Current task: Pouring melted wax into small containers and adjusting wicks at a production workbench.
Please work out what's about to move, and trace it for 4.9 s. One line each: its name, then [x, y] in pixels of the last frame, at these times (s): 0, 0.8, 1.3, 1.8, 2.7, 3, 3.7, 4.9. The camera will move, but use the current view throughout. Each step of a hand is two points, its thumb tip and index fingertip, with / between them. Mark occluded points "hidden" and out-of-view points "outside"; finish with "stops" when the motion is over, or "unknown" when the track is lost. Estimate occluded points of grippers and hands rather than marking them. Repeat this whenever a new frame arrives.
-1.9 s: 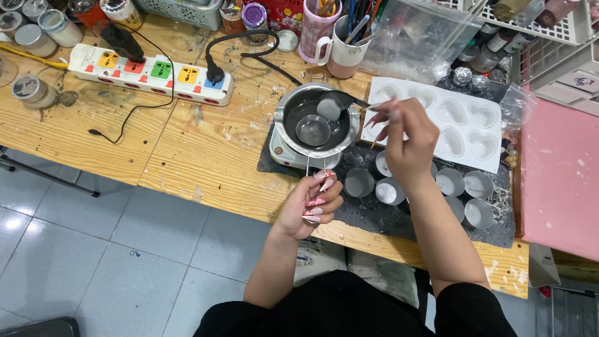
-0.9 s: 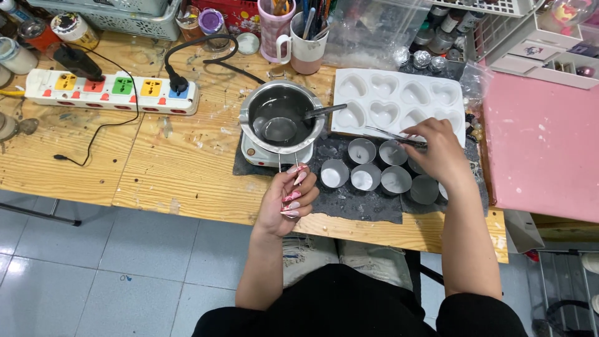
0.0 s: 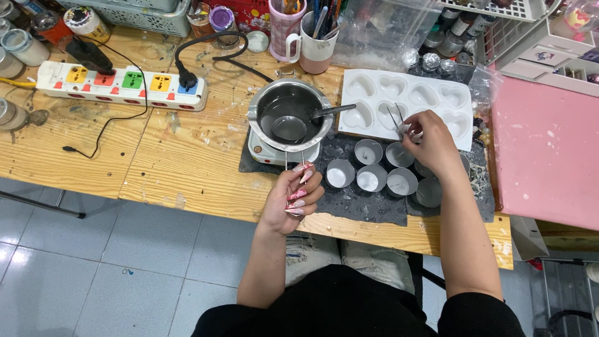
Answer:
metal tweezers: [400, 124] [379, 112] [336, 105] [322, 98] [306, 115] [316, 132] [322, 146] [325, 134]
small metal candle cup: [288, 129] [288, 129] [288, 129] [288, 129] [289, 119] [295, 112] [296, 127] [296, 123]
right hand: [405, 138]/[407, 125] [393, 114]/[375, 99] [332, 111]/[328, 102] [316, 95]/[314, 100] [316, 121]/[314, 111] [328, 141]/[317, 146] [334, 157]/[331, 174] [338, 149]/[332, 157]

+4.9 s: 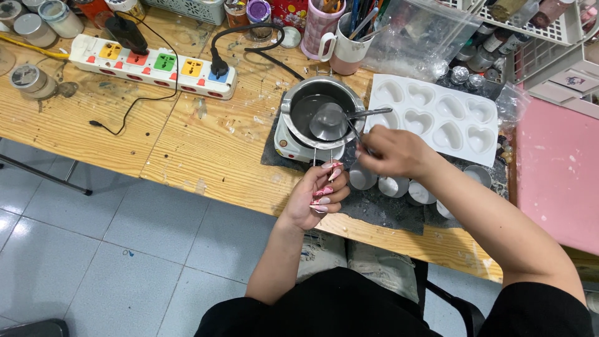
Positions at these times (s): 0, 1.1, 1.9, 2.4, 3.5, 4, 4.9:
metal tweezers: [357, 135] [422, 86] [475, 129] [549, 184] [432, 150] [460, 150] [386, 116]
small metal candle cup: [328, 122] [374, 84] [417, 117] [497, 155] [363, 150] stops
small metal candle cup: [392, 158] [392, 158] [392, 158] [392, 158] [392, 158] [394, 151] [327, 128]
right hand: [364, 151]/[359, 158] [410, 88]/[418, 78] [467, 119]/[482, 117] [546, 177]/[565, 179] [421, 147]/[432, 131] [449, 145]/[468, 130] [379, 112]/[393, 93]

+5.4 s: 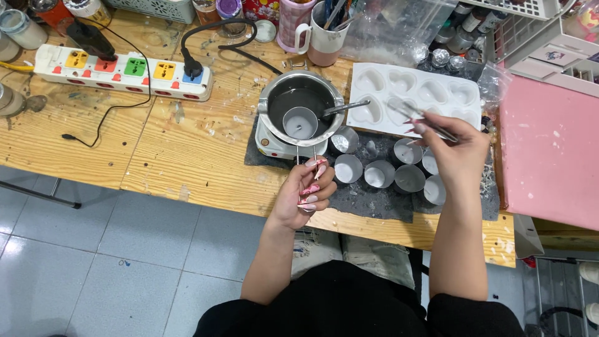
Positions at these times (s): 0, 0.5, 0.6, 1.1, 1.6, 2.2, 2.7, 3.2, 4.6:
metal spoon: [343, 108] [343, 108] [343, 108] [340, 105] [331, 91] [335, 86] [325, 97] [342, 94] [321, 111]
metal tweezers: [426, 123] [398, 125] [396, 124] hidden hidden hidden [396, 131] stops
small metal candle cup: [299, 124] [299, 124] [299, 124] [299, 124] [299, 124] [299, 124] [299, 124] [299, 124] [304, 110]
right hand: [422, 123]/[427, 110] [405, 130]/[402, 119] [405, 131]/[400, 119] [353, 98]/[344, 94] [383, 76]/[367, 81] [376, 87]/[367, 88] [371, 82]/[358, 89] [402, 84]/[388, 87] [342, 130]/[342, 123]

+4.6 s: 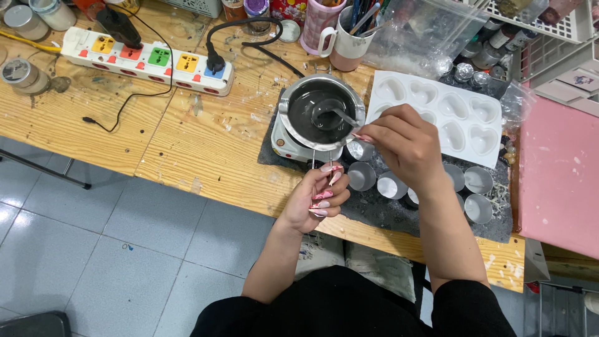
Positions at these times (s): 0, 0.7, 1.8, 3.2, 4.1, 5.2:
metal spoon: [343, 116] [339, 128] [332, 129] [324, 120] [343, 128] [350, 101]
small metal candle cup: [328, 114] [323, 130] [326, 132] [306, 110] [325, 128] [329, 108]
right hand: [362, 136]/[362, 129] [364, 139]/[364, 132] [351, 145]/[351, 138] [343, 143]/[345, 134] [359, 140]/[365, 137] [370, 118]/[370, 114]

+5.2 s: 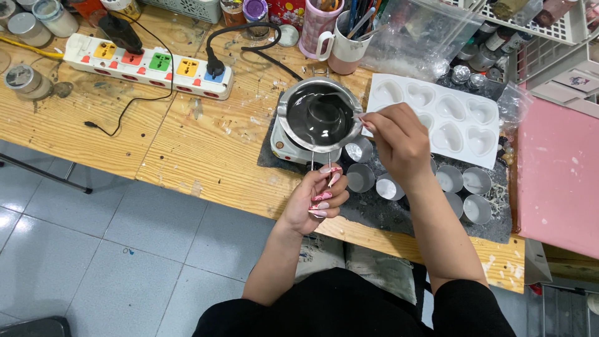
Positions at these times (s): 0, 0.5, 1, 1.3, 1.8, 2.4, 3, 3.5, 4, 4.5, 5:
metal spoon: [347, 103] [357, 106] [343, 126] [340, 124] [342, 119] [345, 103] [342, 115] [345, 113] [343, 114] [359, 115] [363, 111]
small metal candle cup: [326, 110] [327, 116] [320, 106] [314, 106] [315, 114] [320, 116] [315, 121] [314, 123] [313, 122] [319, 127] [315, 127]
right hand: [367, 119]/[367, 116] [399, 110]/[393, 114] [357, 144]/[363, 140] [356, 147]/[364, 143] [363, 145]/[371, 141] [362, 125]/[366, 125] [366, 133]/[372, 133] [368, 138]/[374, 136] [378, 130]/[381, 131] [384, 107]/[377, 113] [412, 96]/[398, 104]

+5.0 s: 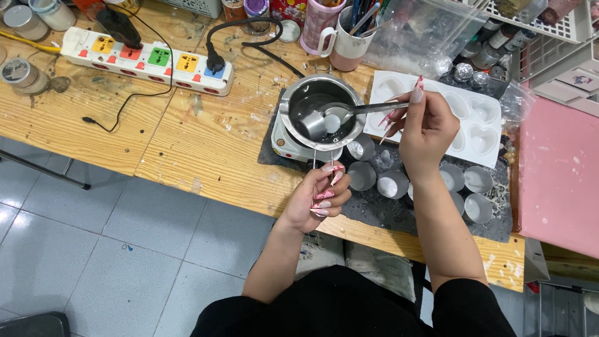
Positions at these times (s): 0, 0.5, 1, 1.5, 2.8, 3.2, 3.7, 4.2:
metal spoon: [365, 109] [348, 114] [339, 127] [344, 113] [355, 111] [355, 110] [360, 108] [358, 105]
left hand: [331, 164]/[331, 182] [332, 165]/[330, 183] [332, 165]/[331, 183] [331, 164]/[331, 183] [341, 172]/[346, 176] [366, 171]/[376, 171] [367, 187]/[374, 182] [313, 178]/[329, 186]
right hand: [416, 93]/[401, 101] [404, 109]/[392, 113] [353, 126]/[356, 122] [367, 126]/[367, 122] [395, 102]/[385, 106] [397, 99]/[386, 103] [402, 97]/[390, 101] [396, 100]/[386, 102]

